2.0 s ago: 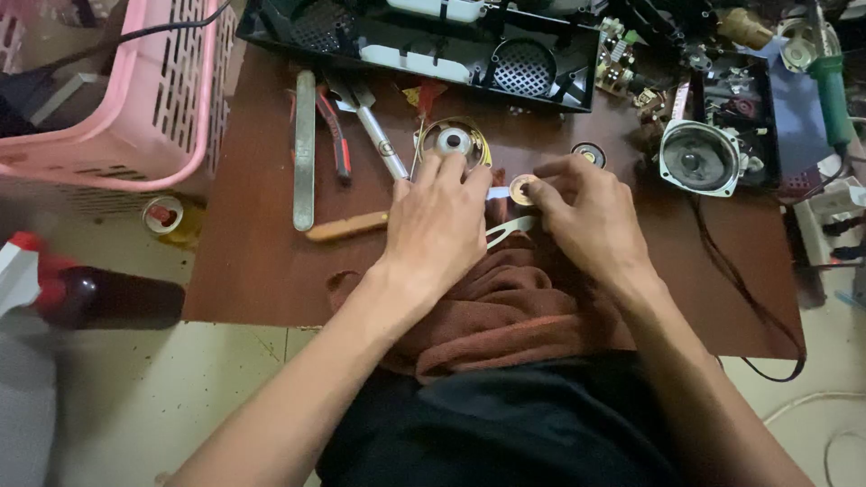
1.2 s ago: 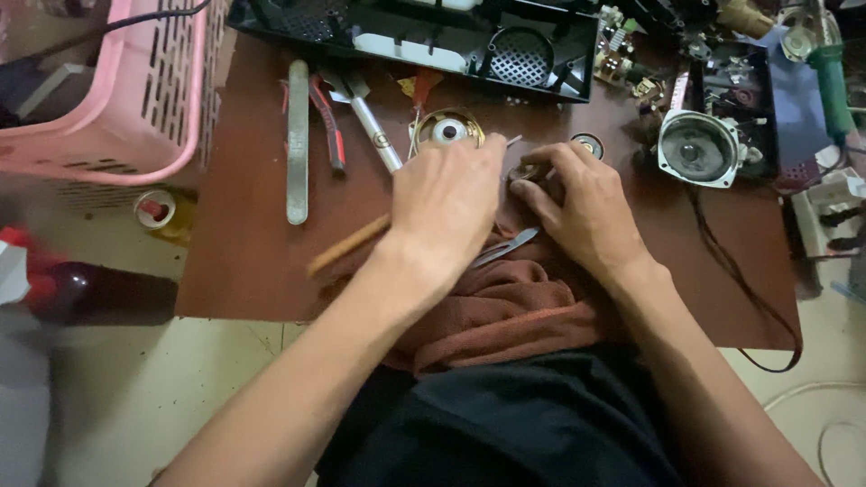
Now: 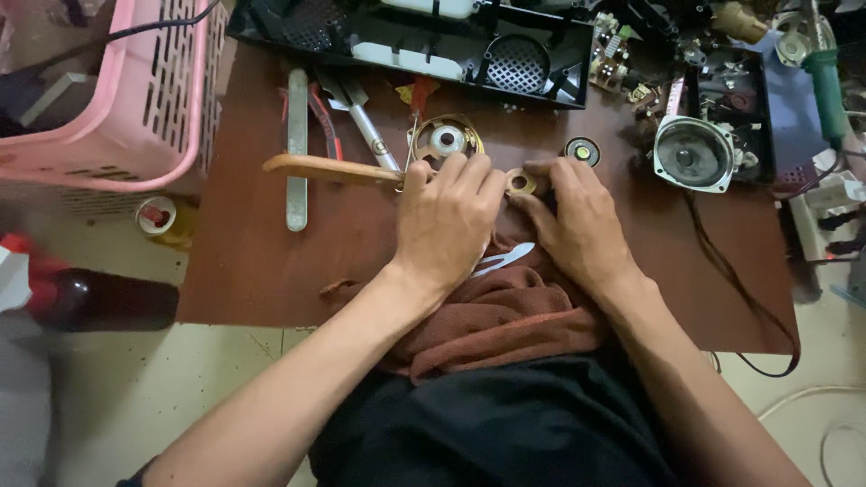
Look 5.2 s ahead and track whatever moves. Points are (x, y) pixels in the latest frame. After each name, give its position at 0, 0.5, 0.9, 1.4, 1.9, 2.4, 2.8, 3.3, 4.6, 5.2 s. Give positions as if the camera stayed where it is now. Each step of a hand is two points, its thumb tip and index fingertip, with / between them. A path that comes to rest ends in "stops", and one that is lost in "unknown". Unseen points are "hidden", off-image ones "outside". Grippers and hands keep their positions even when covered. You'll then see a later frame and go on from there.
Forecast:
left hand: (491, 187)/(491, 192) (483, 176)/(487, 180) (485, 181)/(489, 184) (495, 182)/(493, 186) (499, 182)/(492, 186) (500, 176)/(490, 179) (500, 186)/(497, 188) (498, 190)/(497, 194) (490, 180)/(495, 177) (495, 174)/(499, 172)

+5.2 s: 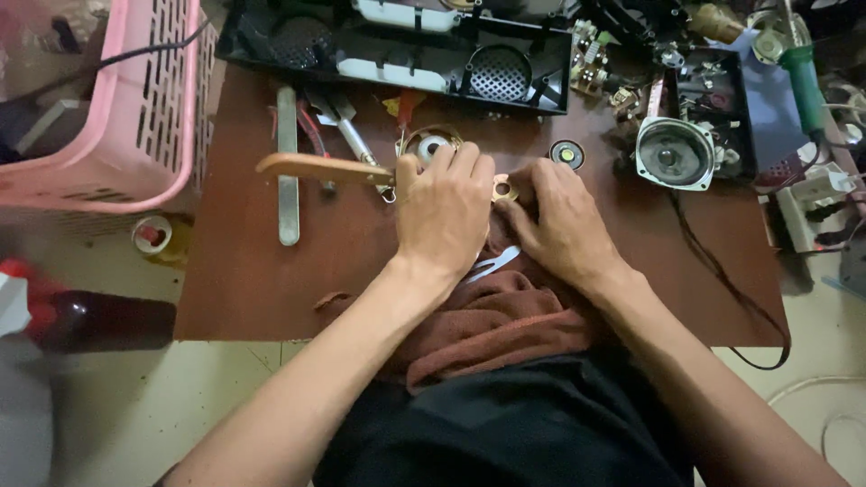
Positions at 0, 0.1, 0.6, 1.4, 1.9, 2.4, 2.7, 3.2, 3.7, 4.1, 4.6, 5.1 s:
wooden-handled knife: (375, 174) (377, 172) (383, 154) (365, 160) (382, 152) (379, 141) (376, 138) (376, 149) (376, 146) (372, 144) (356, 179) (405, 239)
left hand: (481, 181)/(484, 179) (479, 181)/(484, 180) (483, 181)/(486, 184) (469, 185)/(470, 178) (486, 184)/(486, 192) (476, 183)/(481, 184) (473, 178)/(480, 175) (477, 184)/(483, 184) (477, 182)/(482, 185) (475, 188)/(476, 187) (471, 190)/(459, 177) (461, 200)/(476, 193)
right hand: (503, 204)/(514, 180) (495, 205)/(513, 180) (501, 200)/(508, 178) (494, 202)/(497, 176) (498, 202)/(499, 177) (495, 202)/(499, 179) (496, 204)/(496, 178) (495, 203)/(497, 179) (497, 203)/(498, 178) (496, 204)/(498, 179) (491, 204)/(499, 170) (488, 201)/(508, 169)

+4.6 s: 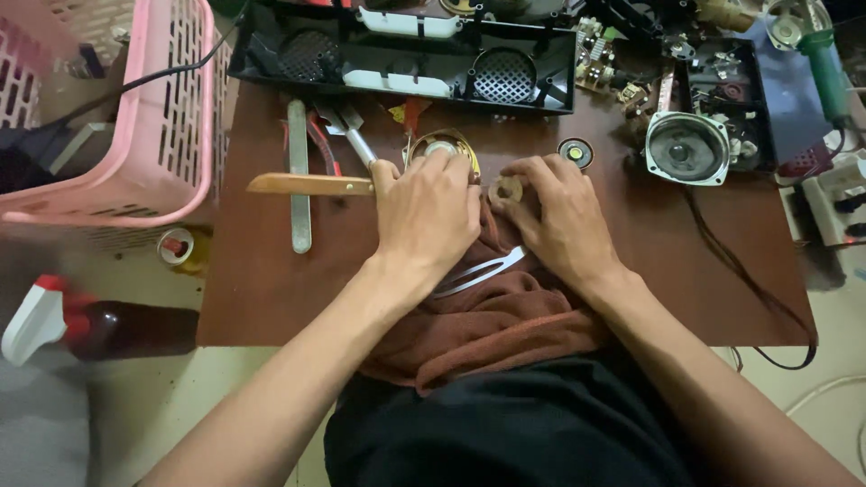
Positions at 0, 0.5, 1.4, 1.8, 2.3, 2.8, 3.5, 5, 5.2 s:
wooden-handled knife: (363, 187) (412, 244) (399, 234) (399, 231) (404, 216) (410, 218) (425, 235) (438, 254) (441, 248)
left hand: (477, 193)/(465, 181) (466, 204)/(482, 196) (476, 196)/(477, 191) (462, 197)/(466, 191) (469, 195)/(468, 191) (469, 190)/(473, 193) (472, 191)/(475, 199) (467, 203)/(468, 210) (469, 201)/(470, 209)
right hand: (498, 206)/(504, 172) (495, 203)/(513, 171) (496, 205)/(507, 176) (498, 218)/(502, 189) (496, 213)/(503, 191) (497, 215)/(511, 197) stops

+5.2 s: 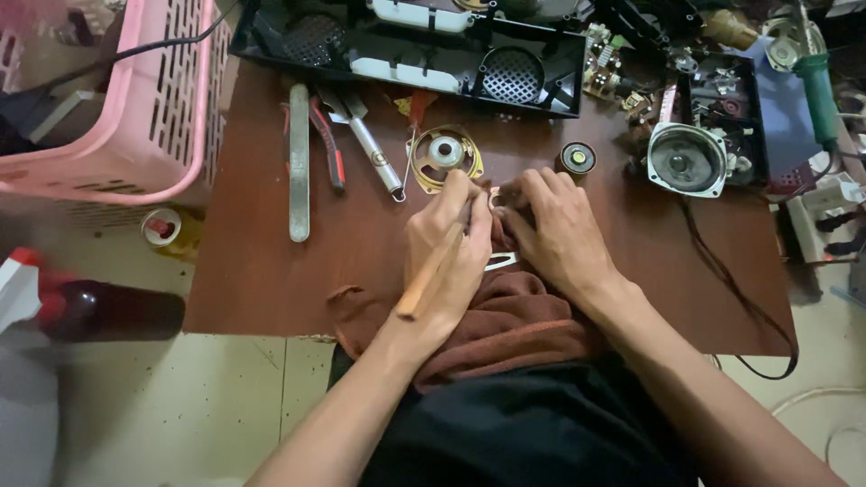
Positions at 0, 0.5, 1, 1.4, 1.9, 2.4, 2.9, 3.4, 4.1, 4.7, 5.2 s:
wooden-handled knife: (447, 243) (410, 256) (409, 218) (411, 209) (425, 222) (438, 219) (447, 209) (446, 231) (446, 225) (452, 250) (424, 241)
left hand: (478, 198)/(479, 205) (475, 218)/(473, 217) (481, 172)/(484, 169) (483, 180)/(482, 171) (475, 186)/(481, 180) (474, 184)/(478, 185) (478, 179)/(482, 183) (478, 185)/(481, 187) (477, 181)/(481, 182) (479, 193)/(480, 191) (485, 199)/(484, 193)
right hand: (500, 218)/(512, 197) (500, 207)/(503, 187) (500, 203)/(509, 182) (501, 206)/(502, 162) (500, 203)/(508, 177) stops

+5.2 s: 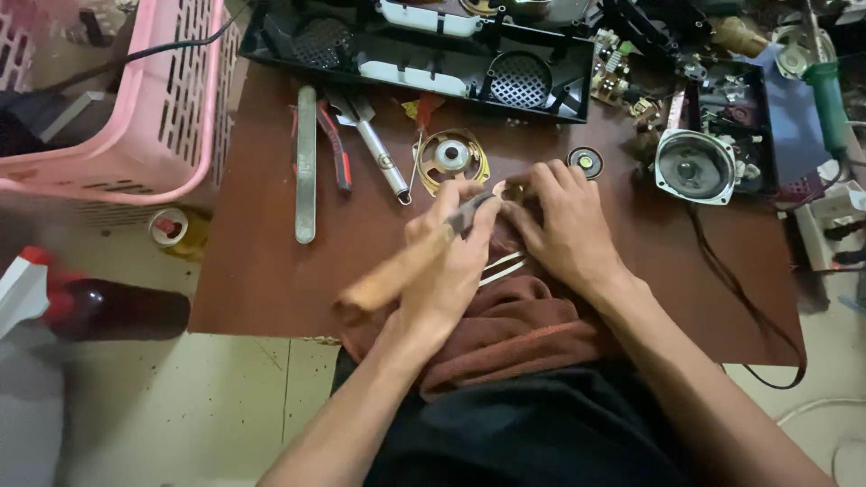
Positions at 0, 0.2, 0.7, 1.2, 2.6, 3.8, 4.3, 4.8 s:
wooden-handled knife: (430, 246) (417, 216) (438, 251) (437, 203) (446, 229) (432, 212) (445, 220) (431, 199)
right hand: (506, 210)/(516, 185) (505, 210)/(518, 174) (508, 206)/(508, 177) (502, 209)/(500, 183) (505, 211)/(496, 184) (502, 212)/(511, 183) stops

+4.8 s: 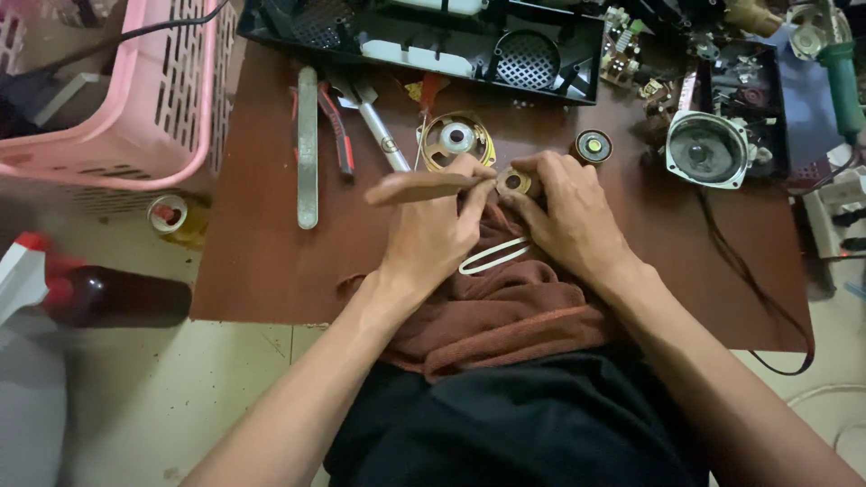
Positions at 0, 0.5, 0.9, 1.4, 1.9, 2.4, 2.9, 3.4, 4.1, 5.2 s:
wooden-handled knife: (436, 184) (450, 213) (451, 228) (440, 203) (446, 221) (439, 221) (443, 226) (438, 222) (434, 211) (430, 219)
left hand: (487, 186)/(490, 182) (493, 191)/(500, 184) (492, 194)/(502, 189) (487, 188)/(498, 188) (497, 199)/(502, 196) (502, 198)/(508, 196) (497, 201)/(501, 198) (501, 201)/(504, 198) (490, 191)/(499, 190) (494, 201)/(501, 205)

